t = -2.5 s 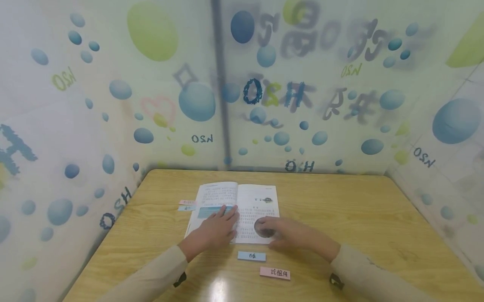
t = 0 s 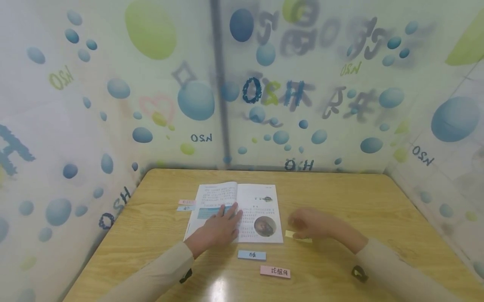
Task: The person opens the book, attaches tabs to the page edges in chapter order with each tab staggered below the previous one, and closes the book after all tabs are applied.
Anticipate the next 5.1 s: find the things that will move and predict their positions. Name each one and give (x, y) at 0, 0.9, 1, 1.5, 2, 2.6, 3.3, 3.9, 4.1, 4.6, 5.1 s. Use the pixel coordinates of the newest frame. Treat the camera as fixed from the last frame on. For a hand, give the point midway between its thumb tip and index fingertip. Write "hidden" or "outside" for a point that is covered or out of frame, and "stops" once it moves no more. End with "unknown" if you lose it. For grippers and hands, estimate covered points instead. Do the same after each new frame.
yellow sticky tab pad: (298, 237) (296, 231) (294, 228) (278, 222) (269, 220) (267, 221) (264, 222) (264, 223) (264, 223) (263, 225) (260, 221)
left hand: (236, 221) (237, 222) (240, 220) (261, 221) (261, 227) (257, 229) (254, 230) (254, 231) (255, 232) (254, 231) (252, 227)
right hand: (287, 231) (300, 235) (296, 232) (279, 226) (268, 224) (266, 226) (263, 226) (263, 226) (264, 225) (268, 226) (264, 221)

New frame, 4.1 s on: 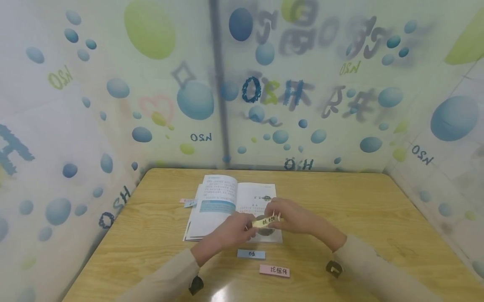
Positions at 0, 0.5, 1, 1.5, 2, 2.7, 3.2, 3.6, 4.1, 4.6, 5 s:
yellow sticky tab pad: (264, 222) (262, 224) (259, 220) (256, 222) (258, 224) (243, 238) (227, 243) (224, 247) stops
single yellow sticky tab: hidden (263, 223) (262, 217) (258, 217) (264, 197) (285, 194) (285, 196) (287, 196) (287, 197) (283, 196) (280, 196)
left hand: (254, 231) (253, 230) (252, 226) (250, 227) (247, 230) (230, 243) (214, 249) (207, 250) (209, 230) (244, 221) (242, 225)
right hand: (263, 224) (267, 225) (263, 220) (253, 219) (268, 201) (285, 197) (286, 198) (289, 199) (289, 200) (283, 199) (281, 199)

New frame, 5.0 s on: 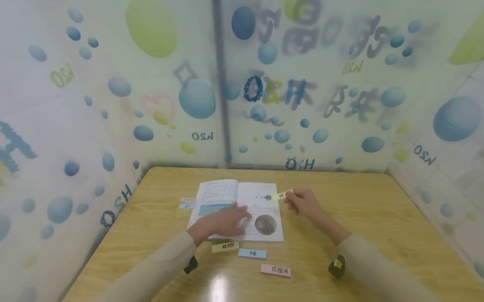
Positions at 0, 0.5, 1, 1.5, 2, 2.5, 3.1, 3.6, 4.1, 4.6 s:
single yellow sticky tab: (281, 195) (282, 201) (285, 207) stops
left hand: (243, 224) (242, 224) (251, 219) (264, 207) (269, 201) (269, 200) (270, 201) (268, 206) (256, 222) (236, 224)
right hand: (282, 199) (283, 203) (286, 209) (286, 210) (286, 211) (285, 211) (286, 211) (291, 209) (284, 200) (257, 233)

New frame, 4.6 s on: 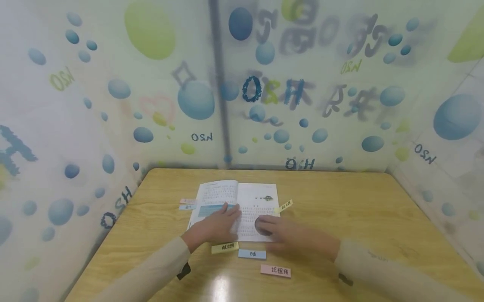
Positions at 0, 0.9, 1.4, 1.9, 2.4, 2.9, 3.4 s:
green-covered paperback book: (237, 211) (237, 211) (237, 211) (236, 209) (246, 206) (261, 206) (259, 211)
left hand: (235, 225) (216, 227) (209, 227) (203, 226) (227, 211) (258, 217) (256, 225)

